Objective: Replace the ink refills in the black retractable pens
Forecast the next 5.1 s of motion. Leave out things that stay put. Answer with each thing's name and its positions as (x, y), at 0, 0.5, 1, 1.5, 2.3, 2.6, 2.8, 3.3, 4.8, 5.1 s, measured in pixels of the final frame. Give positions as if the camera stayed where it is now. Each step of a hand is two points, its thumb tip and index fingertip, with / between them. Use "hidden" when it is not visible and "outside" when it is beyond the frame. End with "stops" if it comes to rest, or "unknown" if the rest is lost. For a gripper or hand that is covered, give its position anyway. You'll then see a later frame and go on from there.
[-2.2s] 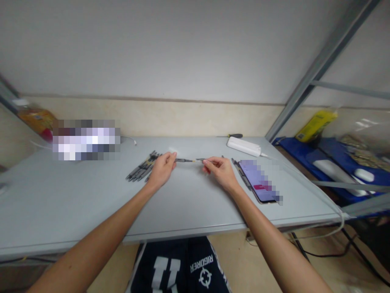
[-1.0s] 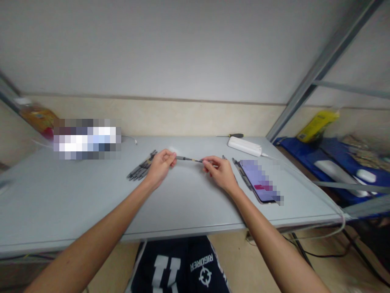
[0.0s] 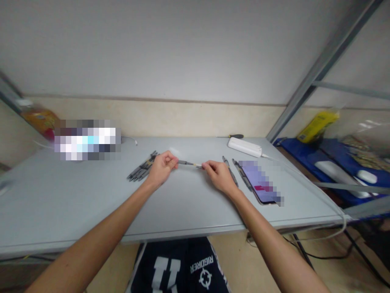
left hand: (180, 159)/(175, 162) (180, 159)/(176, 163) (184, 161)/(180, 162) (183, 159)/(182, 167) (181, 160)/(180, 169) (182, 159)/(179, 169) (182, 159)/(179, 169) (183, 158)/(179, 168) (186, 164)/(187, 167) (189, 167)/(189, 169)
right hand: (203, 164)/(202, 173) (204, 164)/(204, 174) (200, 165)/(203, 169) (200, 168)/(199, 162) (199, 169)/(199, 176) (199, 168)/(199, 177) (199, 167)/(199, 174) (200, 165)/(201, 172) (203, 163)/(202, 166) (205, 160)/(204, 163)

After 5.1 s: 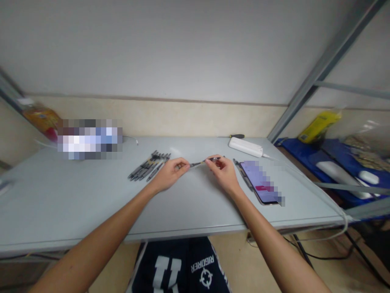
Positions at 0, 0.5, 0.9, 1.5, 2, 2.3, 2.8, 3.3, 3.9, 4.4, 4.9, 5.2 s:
black retractable pen: (200, 163) (213, 160) (212, 156) (212, 154) (214, 151) (213, 154) (214, 154) (210, 156) (214, 157) (216, 165) (220, 163) (222, 162)
black retractable pen: (158, 168) (158, 168) (158, 168) hidden hidden hidden (161, 165) (164, 165) stops
left hand: (190, 167)/(190, 169) (187, 165)/(188, 167) (179, 162)/(181, 164) (172, 163)/(170, 158) (168, 164)/(170, 159) (167, 164)/(170, 159) stops
right hand: (206, 160)/(205, 163) (230, 135)/(217, 149) (224, 131)/(225, 144) (226, 128)/(227, 141) (231, 125)/(229, 140) (229, 128)/(229, 141) (228, 127)/(228, 141) (223, 129)/(216, 137) (213, 141)/(208, 141) (213, 163)/(214, 162) (218, 160)/(222, 159) (221, 160)/(222, 157)

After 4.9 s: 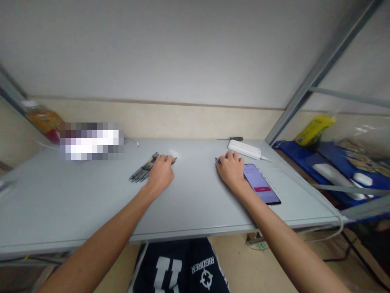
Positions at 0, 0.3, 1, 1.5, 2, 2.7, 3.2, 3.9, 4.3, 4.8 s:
black retractable pen: (165, 168) (166, 168) (167, 168) (178, 169) (189, 167) (190, 174) (186, 175) (184, 173) (190, 166) (191, 169)
left hand: (167, 167)/(174, 162) (168, 167)/(173, 163) (168, 167)/(174, 163) (179, 168)/(184, 167) (185, 170)/(187, 169) (186, 176)/(189, 176) (179, 174)/(180, 177) (182, 175)/(181, 177) (189, 169)/(189, 166) (187, 168)/(185, 176)
right hand: (218, 162)/(221, 161) (220, 162)/(221, 159) (223, 161)/(220, 162) (203, 169)/(200, 161) (200, 167)/(198, 169) (189, 178)/(194, 187) (186, 177)/(189, 180) (191, 171)/(190, 173) (195, 167)/(197, 168) (197, 169)/(199, 171)

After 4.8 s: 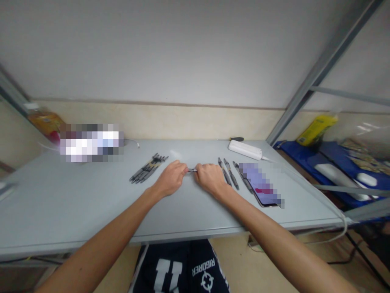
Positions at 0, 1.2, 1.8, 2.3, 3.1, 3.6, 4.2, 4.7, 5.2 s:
black retractable pen: (191, 170) (193, 167) (195, 165) (192, 166) (192, 164) (193, 163) (191, 159) (191, 159) (192, 163)
left hand: (187, 169)/(186, 176) (185, 164)/(185, 163) (181, 158)/(175, 170) (178, 157)/(172, 170) (177, 155)/(171, 169) (175, 155)/(169, 169) (170, 152)/(167, 166) (170, 153)/(167, 166) (176, 155)/(170, 169)
right hand: (197, 170)/(199, 172) (199, 170)/(201, 170) (203, 170)/(204, 167) (204, 165)/(201, 170) (203, 168)/(202, 164) (206, 165)/(206, 161) (214, 160)/(214, 158) (212, 161)/(213, 158) (205, 165)/(205, 161)

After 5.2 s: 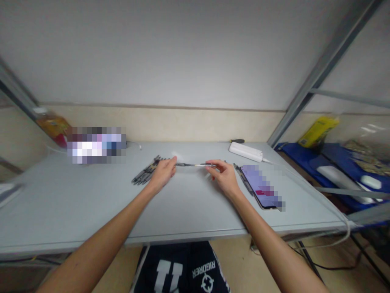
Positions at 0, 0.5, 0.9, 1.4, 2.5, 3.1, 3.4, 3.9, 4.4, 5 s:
left hand: (178, 157)/(171, 171) (178, 157)/(171, 171) (178, 157)/(172, 170) (181, 161)/(177, 171) (181, 163)/(178, 165) (182, 164)/(178, 165) (182, 163)/(176, 167) (186, 166)/(181, 167) (187, 168)/(185, 171) (187, 169)/(186, 170)
right hand: (206, 167)/(206, 163) (205, 169)/(204, 166) (205, 168)/(204, 165) (204, 167)/(204, 174) (205, 168)/(204, 163) (205, 167)/(204, 175) (201, 173)/(200, 166) (205, 167)/(203, 175) (204, 170)/(201, 173) (204, 168)/(203, 176)

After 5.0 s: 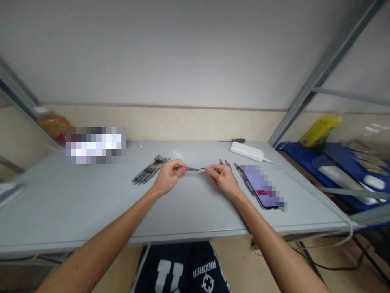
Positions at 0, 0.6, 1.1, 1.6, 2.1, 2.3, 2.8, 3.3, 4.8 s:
black retractable pen: (196, 169) (200, 166) (200, 163) (212, 162) (213, 160) (214, 160) (216, 161) (213, 161) (220, 166)
left hand: (188, 169)/(187, 170) (194, 171)/(193, 176) (194, 171)/(192, 171) (180, 162)/(180, 165) (170, 165)/(170, 161) (168, 167)/(169, 162) (166, 168)/(168, 161) (165, 167)/(167, 162) (163, 166)/(165, 162)
right hand: (205, 167)/(204, 176) (211, 155)/(204, 159) (210, 150)/(205, 157) (220, 139)/(222, 148) (222, 136)/(224, 146) (224, 136)/(225, 146) (225, 140)/(228, 148) (220, 139)/(215, 144) (216, 164)/(217, 163)

